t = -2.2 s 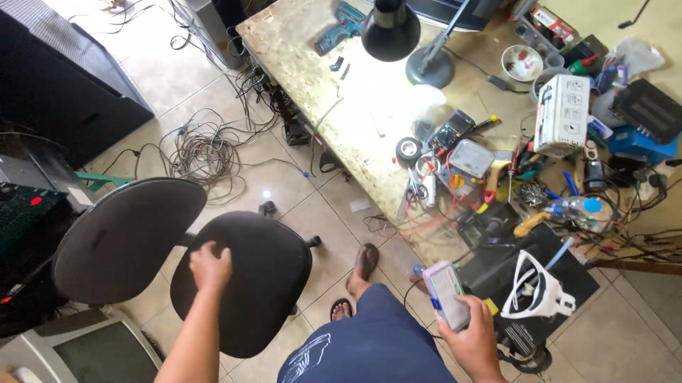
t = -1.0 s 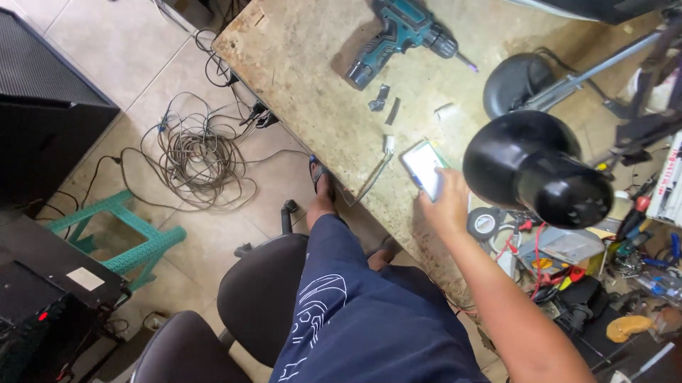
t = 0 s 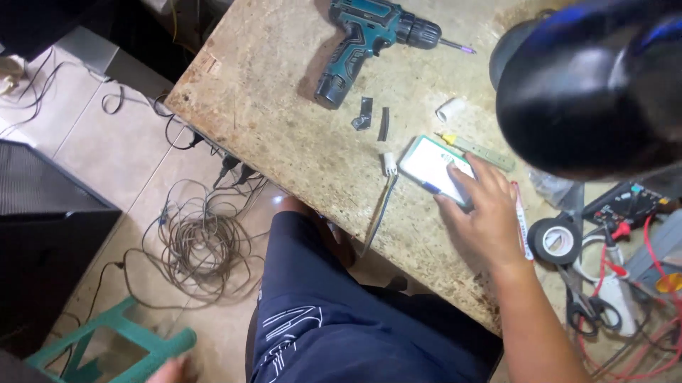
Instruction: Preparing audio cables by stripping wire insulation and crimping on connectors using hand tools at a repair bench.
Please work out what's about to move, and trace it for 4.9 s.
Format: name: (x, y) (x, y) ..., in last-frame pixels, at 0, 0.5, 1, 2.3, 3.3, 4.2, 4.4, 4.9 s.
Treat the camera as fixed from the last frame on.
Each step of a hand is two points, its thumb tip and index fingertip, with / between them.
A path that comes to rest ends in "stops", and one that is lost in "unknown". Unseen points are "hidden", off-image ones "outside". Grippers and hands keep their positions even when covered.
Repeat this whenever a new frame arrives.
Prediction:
clear plastic box of coloured ferrules: (439, 171) (441, 181) (442, 172) (440, 186) (447, 174) (449, 165) (451, 164) (455, 162)
right hand: (439, 197)/(449, 166) (446, 208)/(447, 184) (449, 195)/(449, 181) (460, 189)/(463, 184) (452, 197)/(461, 170) (476, 157)/(492, 145) (479, 147)/(489, 139) (481, 143)/(496, 129)

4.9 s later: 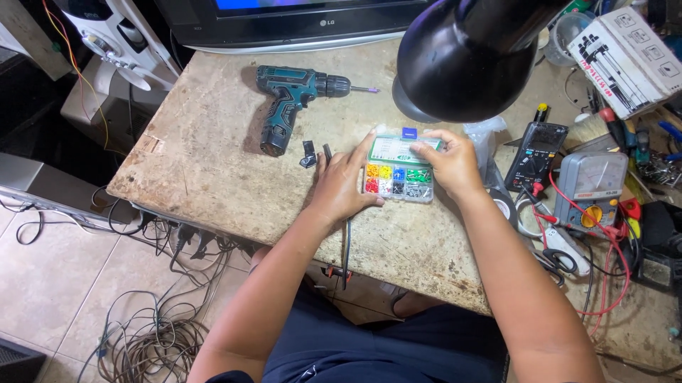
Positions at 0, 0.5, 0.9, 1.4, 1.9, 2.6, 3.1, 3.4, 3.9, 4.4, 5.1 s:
short black cable with white plug: (347, 231) (347, 231) (347, 231) (347, 231) (349, 213) (352, 200) (355, 206) (353, 209) (351, 208) (339, 208) (331, 205)
left hand: (380, 203)/(370, 132) (382, 204)/(369, 134) (385, 201)/(365, 133) (384, 204)/(362, 141) (359, 210)/(337, 183) (351, 199)/(352, 198) (352, 206)/(355, 206) (352, 206)/(354, 207) (352, 208)/(354, 206) (342, 204)/(349, 200) (334, 203)/(341, 198)
right hand: (414, 149)/(420, 136) (420, 143)/(426, 123) (435, 139)/(431, 130) (428, 148)/(432, 128) (439, 144)/(444, 129) (381, 195)/(375, 185) (365, 206)/(364, 199) (366, 208)/(362, 204) (366, 208)/(369, 212) (361, 208)/(358, 203) (410, 178)/(406, 172)

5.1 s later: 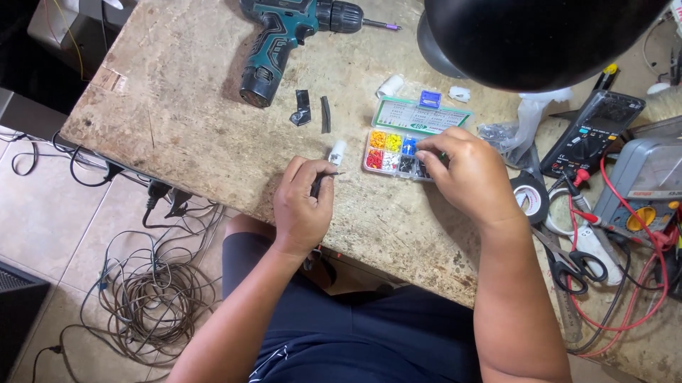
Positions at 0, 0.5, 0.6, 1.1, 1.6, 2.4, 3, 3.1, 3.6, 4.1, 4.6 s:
left hand: (325, 177)/(333, 173) (331, 176)/(334, 174) (332, 177)/(335, 174) (344, 177)/(336, 172) (347, 172)/(341, 173) (357, 182)/(343, 174) (352, 176)/(342, 175) (352, 177)/(342, 176) (344, 178)/(342, 176) stops
right hand: (423, 154)/(419, 147) (422, 156)/(418, 149) (423, 152)/(417, 145) (428, 151)/(421, 141) (425, 160)/(421, 152) (404, 166)/(412, 166) (412, 166)/(415, 165) (415, 163)/(416, 161) (407, 167)/(405, 161) stops

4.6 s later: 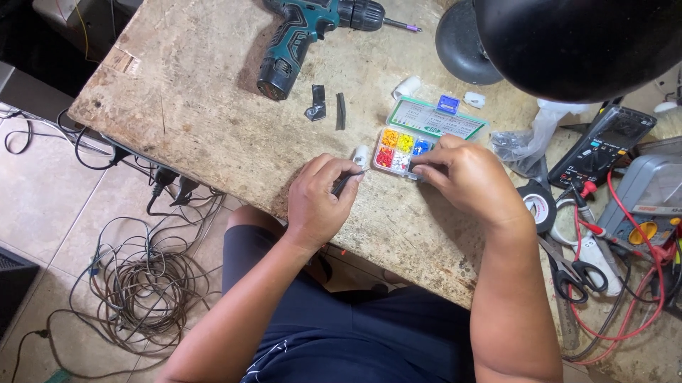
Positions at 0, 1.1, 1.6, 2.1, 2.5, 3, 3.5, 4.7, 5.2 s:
tiny black wire ferrule: hidden hidden hidden (433, 155) (380, 178) (374, 180) (378, 181) (375, 181) (372, 178)
left hand: (356, 176)/(356, 173) (357, 177)/(357, 174) (356, 177)/(355, 173) (357, 177)/(357, 173) (365, 182)/(361, 176) (367, 184)/(368, 180) (367, 184)/(368, 180) (363, 181)/(365, 177) (363, 179)/(365, 175)
right hand: (420, 169)/(419, 162) (416, 170)/(417, 166) (415, 165)/(421, 164) (436, 160)/(439, 164) (390, 184)/(387, 177) (383, 185)/(383, 175) (388, 184)/(386, 174) (376, 188)/(374, 173) (374, 180)/(374, 173)

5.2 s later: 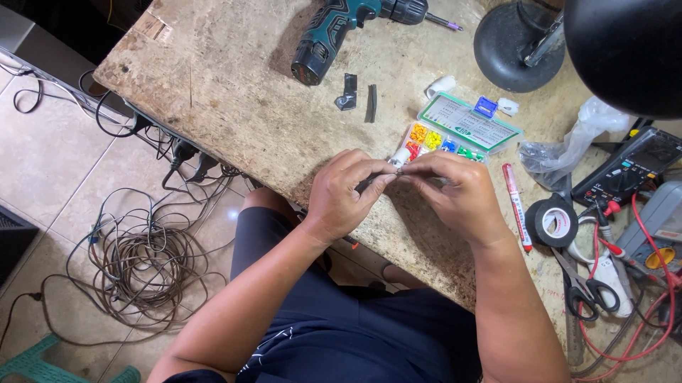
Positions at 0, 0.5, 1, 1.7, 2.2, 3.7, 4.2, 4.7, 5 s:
right hand: (401, 176)/(402, 169) (401, 178)/(399, 176) (402, 173)/(402, 166) (398, 168)/(397, 168) (399, 167)/(395, 163) (396, 180)/(404, 159) (388, 181)/(393, 174) (408, 167)/(407, 163) (413, 181)/(412, 180)

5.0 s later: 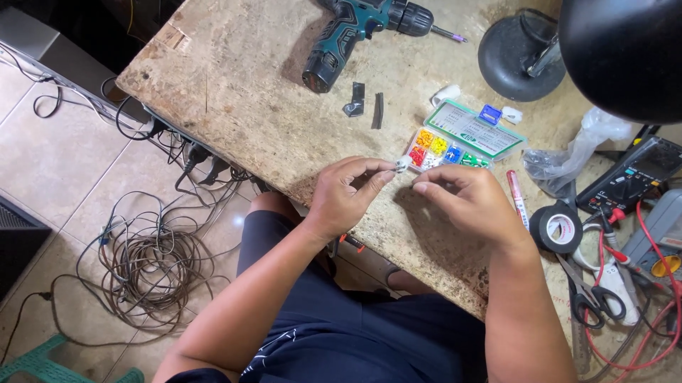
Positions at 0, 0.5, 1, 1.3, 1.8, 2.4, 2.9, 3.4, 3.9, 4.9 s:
short black cable with white plug: (375, 174) (379, 173) (381, 180) (379, 181) (374, 181) (365, 184) (371, 180) (372, 182) (370, 182) (368, 174)
left hand: (393, 169)/(395, 165) (393, 167)/(395, 169) (399, 176)/(401, 175) (401, 180)/(402, 178) (397, 174)/(395, 175) (387, 178)/(387, 179) (392, 174)/(393, 175) (394, 176)/(394, 178) (391, 175)/(391, 175) (373, 173)/(373, 160)
right hand: (417, 185)/(416, 184) (403, 202)/(401, 201) (409, 197)/(410, 185) (409, 184)/(409, 183) (431, 156)/(424, 160) (459, 161)/(453, 160) (408, 176)/(404, 171) (402, 176)/(403, 174) (411, 167)/(410, 163) (578, 332)/(580, 326)

